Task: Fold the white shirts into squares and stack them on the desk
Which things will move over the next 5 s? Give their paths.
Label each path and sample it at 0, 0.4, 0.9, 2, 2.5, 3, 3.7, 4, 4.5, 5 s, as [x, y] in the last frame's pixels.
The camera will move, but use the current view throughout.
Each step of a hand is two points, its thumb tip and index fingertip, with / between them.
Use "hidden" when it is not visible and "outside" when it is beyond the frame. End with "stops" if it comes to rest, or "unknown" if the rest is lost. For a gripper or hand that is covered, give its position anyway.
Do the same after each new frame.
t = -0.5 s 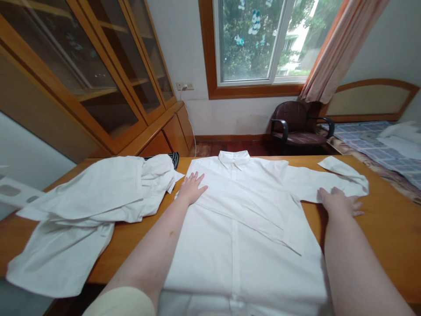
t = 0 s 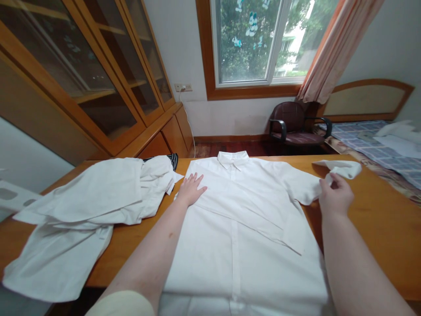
right hand: [320, 179]/[329, 173] [282, 198]/[283, 195] [275, 214]/[270, 209] [281, 212]/[270, 209] [280, 212]/[270, 209] [280, 211]/[270, 208] [289, 187]/[292, 186] [294, 186]/[296, 185] [289, 189]/[287, 190] [285, 199]/[284, 195]

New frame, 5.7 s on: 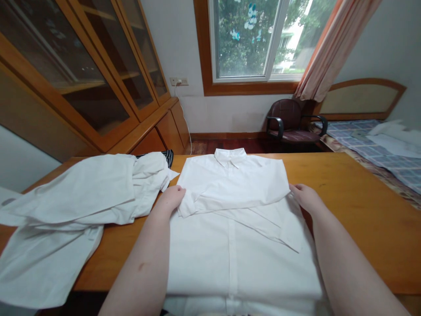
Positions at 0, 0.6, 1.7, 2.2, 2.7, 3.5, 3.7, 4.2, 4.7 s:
right hand: [290, 185]/[290, 190] [289, 184]/[289, 188] [284, 162]/[277, 165] [275, 160]/[278, 163] [281, 168]/[282, 173] [288, 181]/[292, 190] [289, 185]/[294, 193] [288, 181]/[289, 186] [286, 181]/[290, 185]

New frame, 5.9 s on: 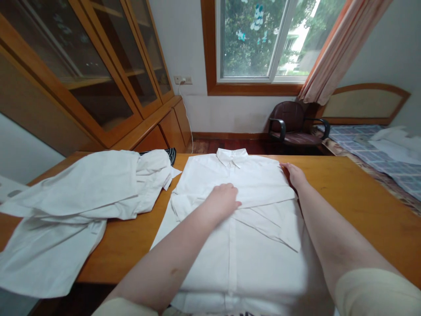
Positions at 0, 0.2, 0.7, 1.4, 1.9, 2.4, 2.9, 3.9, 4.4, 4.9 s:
left hand: [240, 203]/[236, 196] [291, 218]/[287, 206] [296, 216]/[292, 200] [302, 212]/[297, 197] [302, 214]/[297, 196] [305, 236]/[301, 217] [186, 188]/[185, 181] [185, 228]/[196, 225] [197, 227]/[203, 211] [201, 223]/[205, 206]
right hand: [287, 164]/[279, 166] [287, 164]/[278, 169] [278, 167]/[275, 167] [281, 165]/[274, 165] [281, 165]/[275, 164] [277, 168]/[275, 163] [277, 167]/[275, 163] [278, 168]/[275, 163] [300, 164]/[295, 161] [267, 185]/[273, 176]

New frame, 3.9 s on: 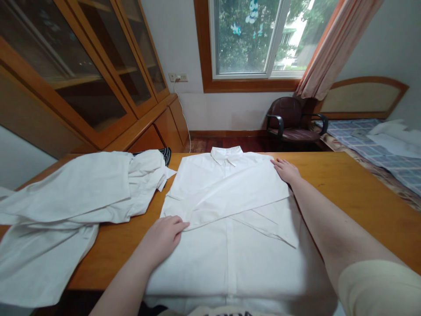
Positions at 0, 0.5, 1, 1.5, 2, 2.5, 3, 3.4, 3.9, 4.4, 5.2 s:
white collared button-up shirt: [231, 219] [230, 219] [232, 218] [232, 208] stops
left hand: [179, 231]/[190, 227] [191, 229]/[198, 212] [196, 225]/[200, 207] [198, 187]/[196, 190] [192, 188]/[190, 188] [188, 186]/[186, 190] [188, 187]/[186, 190] [188, 187]/[184, 190] [198, 193]/[199, 189] [197, 193]/[198, 190] [204, 207]/[205, 206]
right hand: [275, 165]/[272, 161] [297, 161]/[292, 158] [264, 184]/[270, 174] [270, 171]/[271, 166] [282, 173]/[284, 180] [283, 174]/[285, 181] [281, 171]/[284, 179] [281, 174]/[284, 180] [281, 172]/[282, 176] [276, 171]/[276, 163] [281, 186]/[281, 178]

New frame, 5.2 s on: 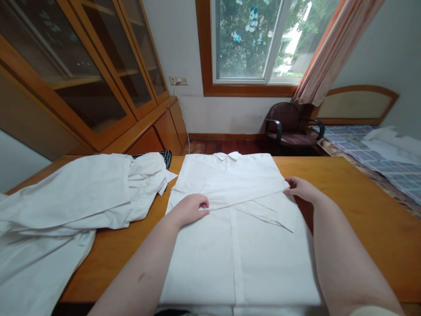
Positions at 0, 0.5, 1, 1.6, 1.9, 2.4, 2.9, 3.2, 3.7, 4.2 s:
right hand: [284, 191]/[283, 182] [288, 187]/[288, 185] [288, 179]/[288, 184] [284, 176]/[284, 182] [284, 180]/[284, 185] [283, 179]/[283, 182] [282, 177]/[285, 184] [285, 175]/[286, 180] [267, 183]/[269, 174] [268, 183]/[272, 173]

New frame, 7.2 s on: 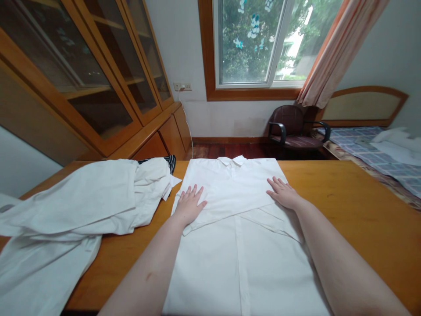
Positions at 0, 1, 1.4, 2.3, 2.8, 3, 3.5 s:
white collared button-up shirt: [239, 218] [241, 234] stops
left hand: [205, 201]/[202, 188] [199, 182]/[193, 181] [194, 177]/[190, 170] [191, 173]/[191, 171] unknown
right hand: [267, 190]/[268, 179] [269, 179]/[270, 171] [280, 173]/[282, 170] [280, 173]/[279, 172] [288, 176]/[287, 171] [291, 174]/[291, 169] [301, 201]/[299, 194]

